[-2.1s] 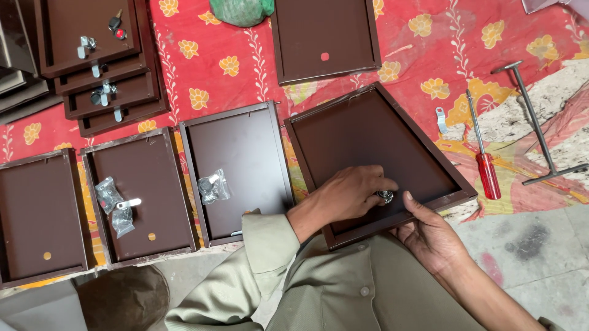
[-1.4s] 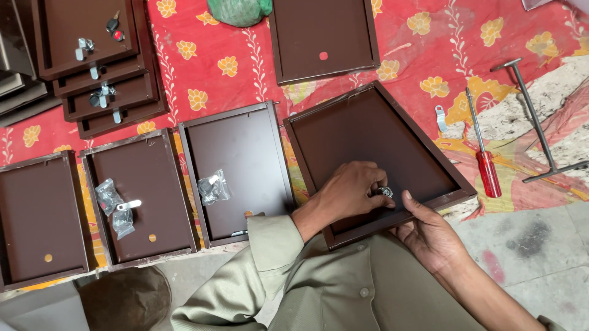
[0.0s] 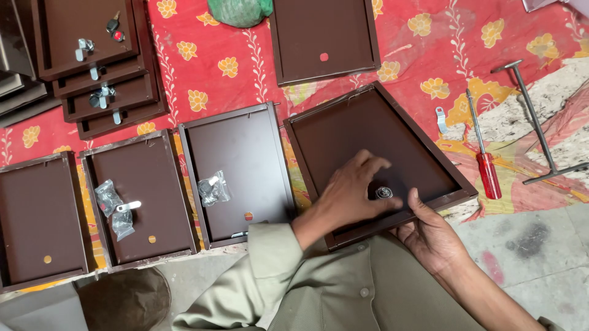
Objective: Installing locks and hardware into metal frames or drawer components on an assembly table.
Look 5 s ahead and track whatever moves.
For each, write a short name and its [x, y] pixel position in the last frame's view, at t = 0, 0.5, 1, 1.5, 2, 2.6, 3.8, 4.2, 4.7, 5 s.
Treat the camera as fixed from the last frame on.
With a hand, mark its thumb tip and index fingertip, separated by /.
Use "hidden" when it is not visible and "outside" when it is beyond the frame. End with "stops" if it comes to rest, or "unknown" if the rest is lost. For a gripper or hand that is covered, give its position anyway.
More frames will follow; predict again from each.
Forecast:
left hand: [392, 204]/[387, 171] [352, 183]/[360, 148] [381, 211]/[396, 167] [395, 202]/[386, 186] [390, 202]/[378, 189] [393, 196]/[378, 187] [384, 200]/[397, 191] [400, 196]/[382, 186] [384, 202]/[401, 192] [392, 194]/[382, 182]

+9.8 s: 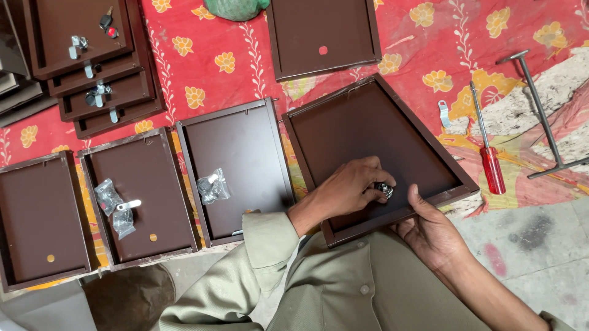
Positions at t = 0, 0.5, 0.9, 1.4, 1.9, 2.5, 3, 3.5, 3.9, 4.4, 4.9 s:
left hand: [386, 197]/[393, 184] [378, 199]/[395, 189] [389, 208]/[398, 193] [397, 198]/[388, 162] [379, 194]/[372, 154] [397, 205]/[385, 184] [386, 202]/[392, 192] [397, 205]/[385, 185] [377, 207]/[398, 202] [376, 202]/[400, 198] [385, 191]/[380, 184]

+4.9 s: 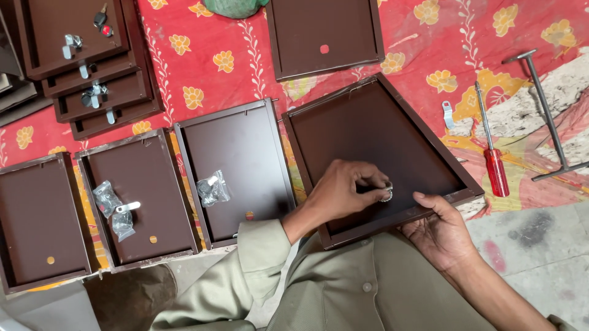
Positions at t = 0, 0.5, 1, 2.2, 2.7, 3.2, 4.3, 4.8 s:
left hand: [385, 191]/[381, 183] [382, 206]/[387, 184] [385, 205]/[379, 185] [385, 208]/[401, 176] [369, 207]/[405, 185] [388, 200]/[392, 161] [389, 202]/[379, 186] [343, 191]/[329, 164]
right hand: [420, 193]/[405, 196] [417, 198]/[408, 198] [415, 198]/[411, 198] [416, 199]/[409, 197] [415, 197]/[405, 192] [417, 198]/[410, 198] [415, 200]/[405, 193] [412, 203]/[401, 189]

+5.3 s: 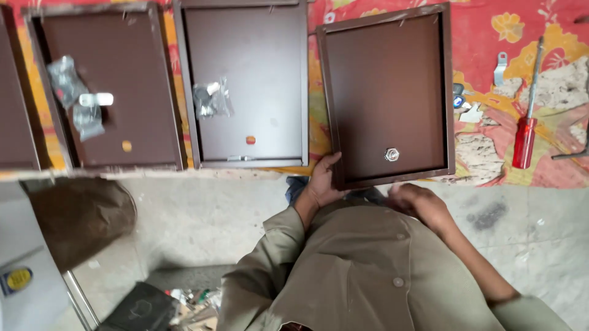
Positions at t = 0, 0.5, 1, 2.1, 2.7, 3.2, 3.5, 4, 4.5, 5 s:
brown metal door panel with lock barrel: [387, 95] [399, 80] [407, 84] [411, 80] [412, 79] [413, 77] [412, 78] [413, 81] [415, 79] [419, 77]
silver hex lock nut: [392, 154] [402, 155] [398, 157] [406, 153] [409, 150] [426, 137] [435, 140] [411, 160] stops
left hand: [339, 152]/[363, 152] [382, 178]/[384, 170] [377, 166]/[379, 163] [407, 158]/[407, 146] [409, 159]/[407, 145] [411, 160]/[410, 146] [412, 161]/[409, 146] [413, 162]/[414, 148] stops
right hand: [399, 191]/[394, 197] [404, 168]/[409, 151] [396, 166]/[399, 152] [418, 162]/[410, 146] [410, 159]/[418, 140] [428, 147]/[431, 138] [436, 147]/[439, 144] [415, 168]/[413, 157] [420, 167]/[407, 159] [420, 167]/[411, 159]

